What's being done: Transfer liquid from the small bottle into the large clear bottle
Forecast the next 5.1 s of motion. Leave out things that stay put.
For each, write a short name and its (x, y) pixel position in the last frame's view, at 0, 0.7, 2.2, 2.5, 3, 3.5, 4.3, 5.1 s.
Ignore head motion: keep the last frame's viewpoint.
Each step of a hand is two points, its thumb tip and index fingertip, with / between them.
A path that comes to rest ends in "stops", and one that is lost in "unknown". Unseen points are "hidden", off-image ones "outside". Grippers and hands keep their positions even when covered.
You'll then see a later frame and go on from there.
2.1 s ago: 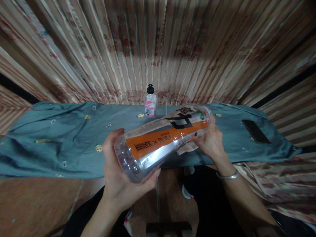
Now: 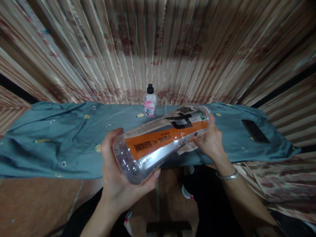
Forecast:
left hand: (155, 164)/(123, 126) (156, 163)/(124, 127) (155, 164)/(124, 128) (157, 165)/(124, 126) (157, 164)/(123, 127) (156, 164)/(124, 128) (159, 165)/(123, 127) (152, 157)/(128, 133)

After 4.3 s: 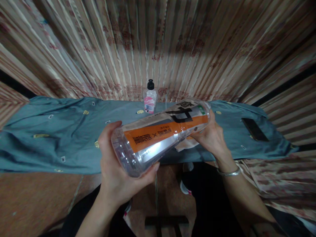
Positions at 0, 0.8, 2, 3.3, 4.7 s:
large clear bottle with orange and silver label: (161, 134) (163, 130) (163, 134) hidden (145, 131)
translucent orange bottle: hidden (198, 125) (197, 120) (194, 119) (193, 123)
left hand: (158, 161)/(122, 122) (151, 153)/(127, 129) (163, 155)/(146, 136) unknown
right hand: (186, 129)/(201, 107) (187, 126)/(201, 107) (187, 125)/(203, 106) (185, 122)/(199, 104) (187, 124)/(198, 107)

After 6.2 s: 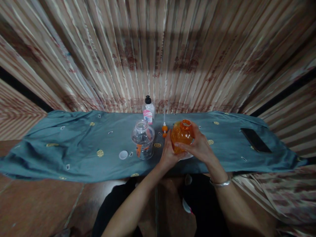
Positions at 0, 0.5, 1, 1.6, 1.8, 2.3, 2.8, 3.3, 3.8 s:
translucent orange bottle: (182, 137) (183, 136) (180, 136) (171, 135) (170, 137) (169, 138) (169, 138) (167, 145) (168, 139)
white paper tissue: (186, 155) (186, 155) (186, 155) (185, 149) (188, 146) (185, 149) (200, 139) (208, 137) (189, 132)
right hand: (173, 145)/(183, 120) (178, 143)/(184, 118) (191, 129)/(190, 122) (185, 144)/(185, 143) (189, 142)/(190, 145) (180, 159)/(180, 140) (193, 134)/(194, 138) (196, 129)/(195, 129) (180, 133)/(172, 130)

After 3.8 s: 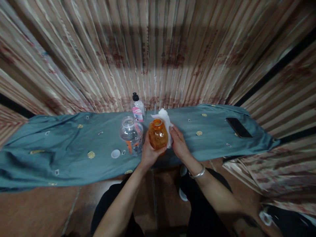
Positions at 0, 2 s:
white paper tissue: (165, 122) (158, 118)
right hand: (167, 127)/(160, 125) (151, 133)/(165, 121)

